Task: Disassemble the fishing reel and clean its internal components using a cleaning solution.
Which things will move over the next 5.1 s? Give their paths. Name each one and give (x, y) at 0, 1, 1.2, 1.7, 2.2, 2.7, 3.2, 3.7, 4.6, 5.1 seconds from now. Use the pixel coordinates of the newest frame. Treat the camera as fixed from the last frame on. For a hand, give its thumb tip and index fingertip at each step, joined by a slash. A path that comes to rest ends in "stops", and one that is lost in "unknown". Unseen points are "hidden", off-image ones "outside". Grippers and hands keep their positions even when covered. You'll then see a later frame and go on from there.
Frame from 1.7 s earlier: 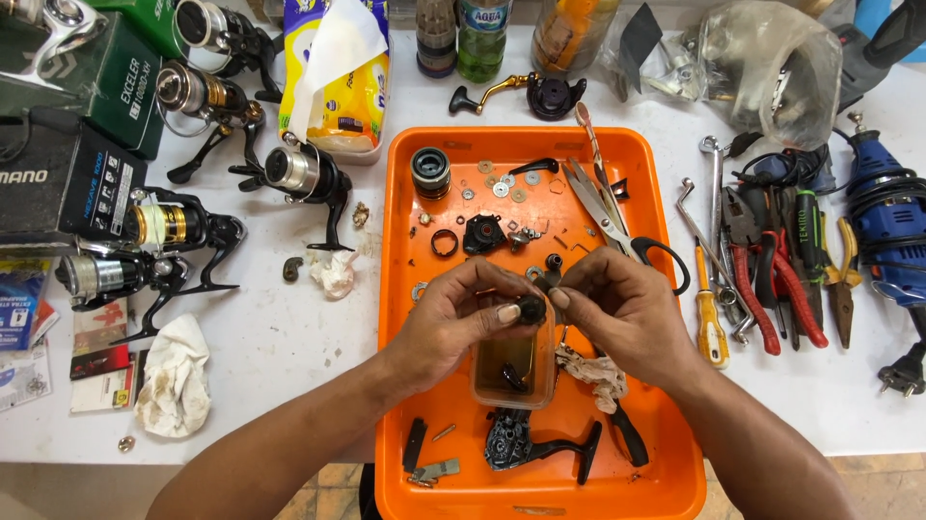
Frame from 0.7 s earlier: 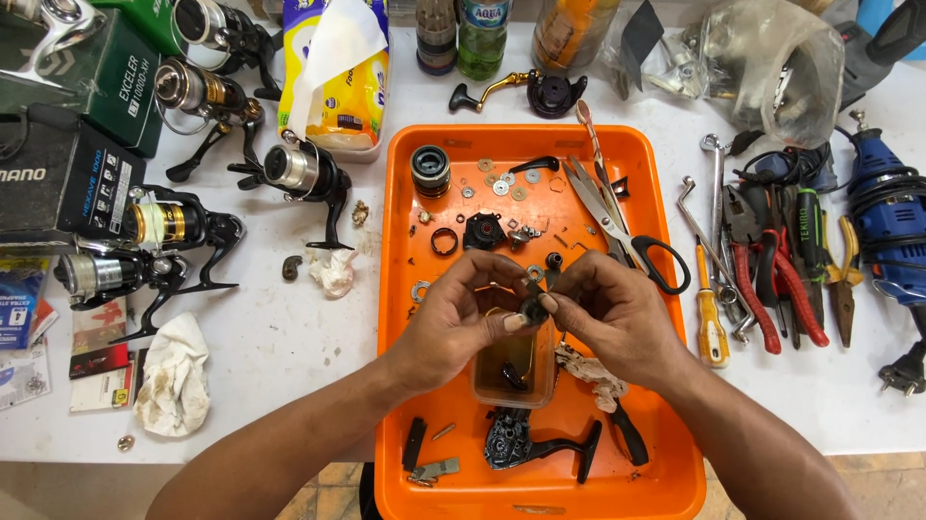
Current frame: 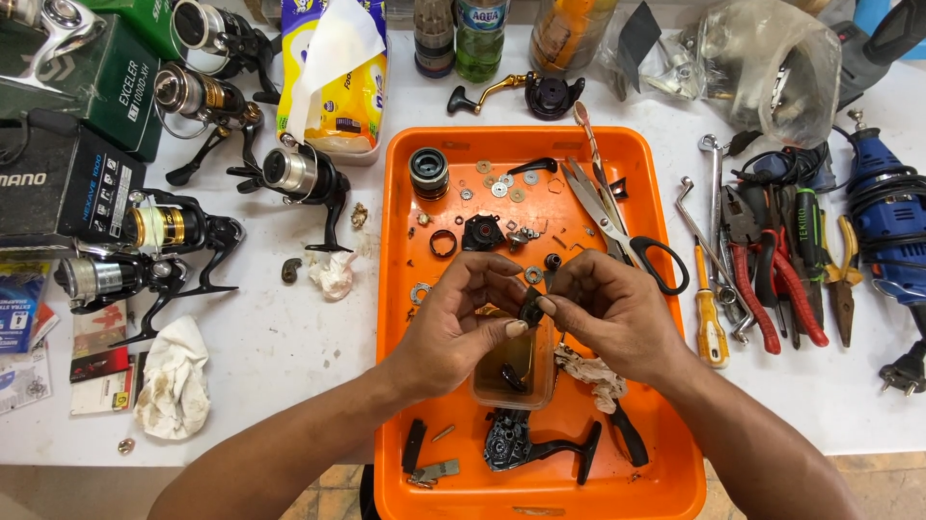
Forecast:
small dark strip of sandpaper: (535, 293) (538, 298) (537, 297) (537, 297) (535, 298) (535, 298) (533, 297) (534, 296) (535, 295) (556, 300)
left hand: (518, 324)/(512, 269) (517, 323)/(510, 258) (517, 319)/(505, 253) (517, 320)/(507, 252) (515, 318)/(506, 250) (516, 322)/(508, 254) (514, 322)/(508, 255) (517, 320)/(511, 255) (513, 318)/(505, 250) (515, 318)/(516, 254)
right hand: (546, 302)/(552, 300) (550, 305)/(548, 294) (549, 304)/(547, 294) (550, 304)/(547, 293) (548, 303)/(546, 292) (545, 302)/(546, 293) (545, 304)/(545, 293) (545, 301)/(545, 293) (547, 302)/(546, 293) (561, 289)/(565, 281)

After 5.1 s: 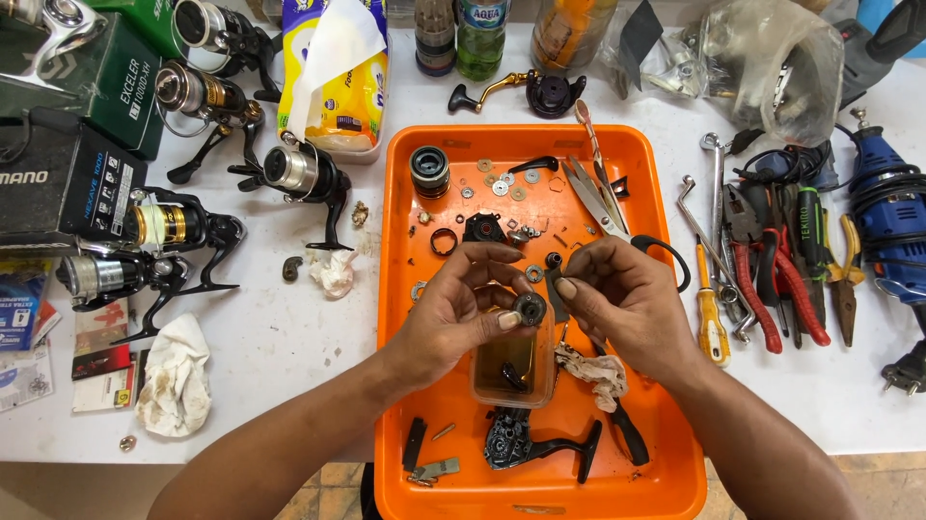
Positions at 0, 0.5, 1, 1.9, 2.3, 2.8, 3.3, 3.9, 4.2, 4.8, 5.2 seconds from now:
small dark strip of sandpaper: (557, 298) (535, 293) (558, 298) (543, 307) stops
left hand: (516, 315)/(517, 251) (522, 326)/(524, 261) (522, 318)/(537, 270) (516, 314)/(514, 292) (517, 315)/(513, 296) (514, 314)/(510, 278) (515, 320)/(512, 268) (515, 309)/(513, 268) (518, 318)/(516, 275) (517, 317)/(511, 273) (513, 313)/(508, 269)
right hand: (563, 287)/(566, 278) (547, 303)/(548, 294) (558, 280)/(561, 273) (548, 305)/(548, 296) (544, 310)/(545, 300) (549, 308)/(547, 299) (550, 305)/(548, 294) (545, 302)/(546, 293) (544, 303)/(546, 296) stops

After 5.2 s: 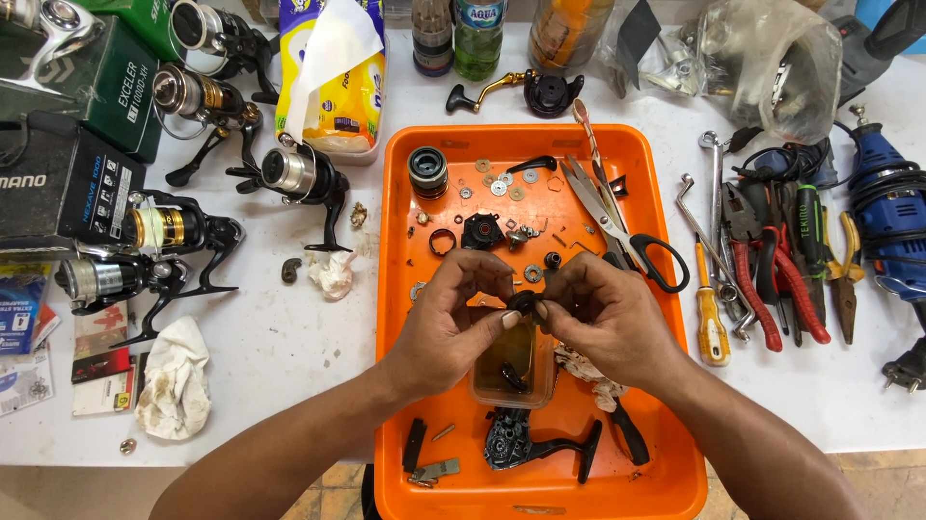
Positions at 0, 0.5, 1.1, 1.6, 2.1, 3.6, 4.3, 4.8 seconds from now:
left hand: (511, 313)/(506, 269) (517, 311)/(525, 273) (514, 304)/(524, 281) (515, 307)/(524, 292) (512, 303)/(521, 290) (512, 309)/(506, 270) (529, 327)/(524, 304) (529, 335)/(521, 314)

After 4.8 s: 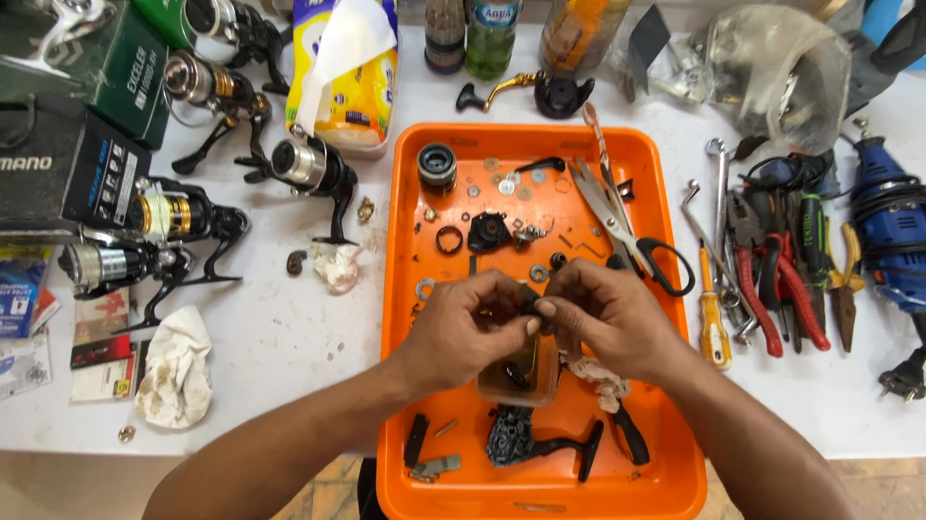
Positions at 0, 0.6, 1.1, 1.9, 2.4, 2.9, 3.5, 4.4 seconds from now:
small dark strip of sandpaper: (535, 300) (541, 297) (543, 307) (544, 311) (544, 313) (537, 300) (556, 292) (542, 295)
left hand: (537, 332)/(529, 312) (527, 313)/(525, 292) (534, 322)/(534, 299) (528, 328)/(530, 309) (533, 329)/(534, 310) (529, 321)/(530, 303) (518, 308)/(522, 289) (530, 315)/(528, 295)
right hand: (545, 308)/(545, 311) (551, 300)/(541, 297) (552, 307)/(551, 296) (551, 303)/(546, 299) (549, 305)/(546, 294) (549, 297)/(549, 293) (569, 283)/(561, 279) (548, 293)/(550, 287)

